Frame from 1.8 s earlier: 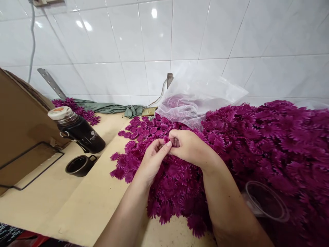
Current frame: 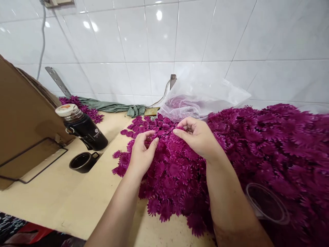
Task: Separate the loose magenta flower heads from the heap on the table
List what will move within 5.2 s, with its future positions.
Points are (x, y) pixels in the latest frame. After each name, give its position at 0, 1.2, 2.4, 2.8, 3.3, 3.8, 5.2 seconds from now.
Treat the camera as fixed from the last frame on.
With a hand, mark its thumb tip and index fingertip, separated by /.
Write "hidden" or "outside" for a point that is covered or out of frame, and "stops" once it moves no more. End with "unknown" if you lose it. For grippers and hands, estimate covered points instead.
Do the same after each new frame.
small stack of magenta flower heads: (177, 129) (166, 133) (199, 127) (199, 124) (181, 125) (173, 129) (179, 161)
left hand: (161, 139)/(157, 133) (168, 131)/(162, 142) (157, 134)/(159, 132) (164, 131)/(167, 130) (173, 121)/(174, 123) (176, 123)/(171, 135) (192, 166)/(186, 167)
right hand: (175, 130)/(179, 131) (162, 138)/(166, 141) (196, 128)/(200, 126) (196, 126)/(195, 126) (179, 128)/(182, 128) (169, 136)/(167, 131) (223, 134)/(215, 126)

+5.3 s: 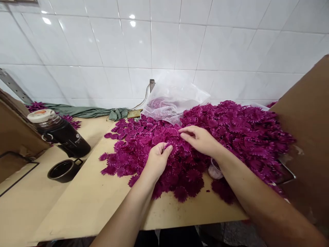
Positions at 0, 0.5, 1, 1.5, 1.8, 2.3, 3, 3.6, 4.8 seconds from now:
small stack of magenta flower heads: (168, 146) (172, 145) (189, 165) (184, 162) (188, 172) (183, 156) (180, 159) (177, 153) (173, 152)
left hand: (177, 145)/(171, 153) (183, 147)/(176, 150) (196, 169)/(191, 173) (190, 164)/(182, 173) (197, 170)/(191, 177) (190, 154)/(181, 165) (186, 159)/(184, 161) (180, 150)/(174, 163) (176, 155)/(172, 165)
right hand: (183, 134)/(178, 132) (173, 147)/(171, 141) (191, 167)/(187, 164) (191, 163)/(186, 167) (216, 127)/(214, 123) (186, 161)/(184, 161) (206, 123)/(206, 116) (179, 153)/(174, 154) (179, 148)/(176, 151)

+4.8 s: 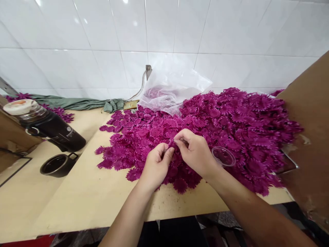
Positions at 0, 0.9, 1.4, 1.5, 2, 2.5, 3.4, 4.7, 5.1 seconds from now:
small stack of magenta flower heads: (172, 144) (168, 150) (166, 150) (165, 150) (160, 147) (169, 145) (171, 146) (177, 140) (172, 145)
magenta flower head: hidden (180, 133) (178, 134) (178, 135) (186, 130) (178, 138) hidden hidden hidden
left hand: (175, 148)/(171, 157) (167, 148)/(162, 159) (165, 147)/(160, 159) (165, 147)/(159, 159) (163, 147)/(164, 152) (165, 146)/(171, 144) (164, 149)/(172, 147) (167, 144)/(166, 141) (168, 145)/(171, 146)
right hand: (178, 140)/(175, 143) (176, 132)/(184, 143) (178, 134)/(182, 143) (177, 135)/(183, 143) (177, 133)/(187, 137) (174, 137)/(175, 143) (170, 139)/(175, 142) (176, 139)/(178, 148) (171, 143)/(173, 152)

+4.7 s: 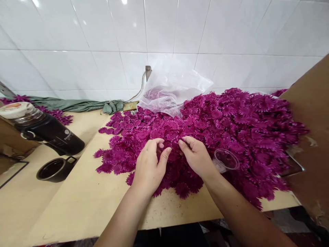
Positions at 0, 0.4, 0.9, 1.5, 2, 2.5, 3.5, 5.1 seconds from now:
small stack of magenta flower heads: (179, 143) (174, 149) (178, 153) (171, 152) (168, 159) (178, 154) (177, 142) (177, 148)
magenta flower head: hidden hidden hidden hidden (142, 134) (155, 145) (137, 140) hidden
left hand: (168, 147)/(167, 144) (170, 148)/(173, 149) (121, 128)/(119, 128) (164, 149)/(168, 149) (138, 134)/(138, 139) (157, 147)/(152, 148) (150, 138)/(144, 144) (133, 135)/(132, 125)
right hand: (177, 142)/(180, 151) (172, 147)/(174, 156) (175, 154)/(178, 162) (168, 155)/(168, 157) (170, 160)/(170, 168) (172, 155)/(172, 161) (170, 145)/(169, 139) (175, 148)/(173, 149)

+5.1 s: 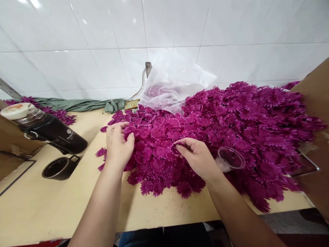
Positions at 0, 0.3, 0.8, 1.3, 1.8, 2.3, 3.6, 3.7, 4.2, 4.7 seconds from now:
small stack of magenta flower heads: (177, 147) (176, 144) (175, 148) (178, 150) (175, 150) (181, 150) (185, 154) (184, 155) (183, 154) (189, 157)
left hand: (132, 134)/(131, 123) (170, 148)/(173, 142) (167, 143)/(172, 143) (153, 137)/(157, 130) (171, 148)/(173, 153) (136, 130)/(133, 120) (139, 133)/(137, 126) (156, 142)/(159, 139) (180, 151)/(182, 157) (145, 136)/(141, 124)
right hand: (176, 146)/(173, 148) (174, 142)/(178, 152) (171, 150)/(168, 149) (175, 148)/(181, 159) (172, 152)/(177, 159) (180, 153)/(179, 154) (186, 155)/(184, 152) (183, 154)/(182, 154) (182, 156)/(183, 161) (188, 159)/(188, 164)

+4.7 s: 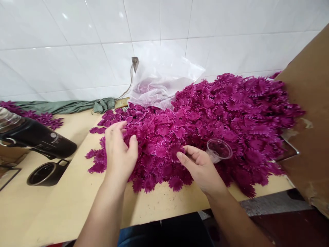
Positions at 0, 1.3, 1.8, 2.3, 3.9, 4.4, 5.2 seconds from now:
small stack of magenta flower heads: (176, 152) (176, 157) (172, 157) (174, 166) (168, 164) (163, 166) (162, 167)
right hand: (175, 153)/(176, 158) (171, 158)/(173, 164) (171, 153)/(180, 164) (169, 166)/(173, 172) (164, 163)/(166, 170) (161, 167)/(168, 178) (161, 163)/(168, 173)

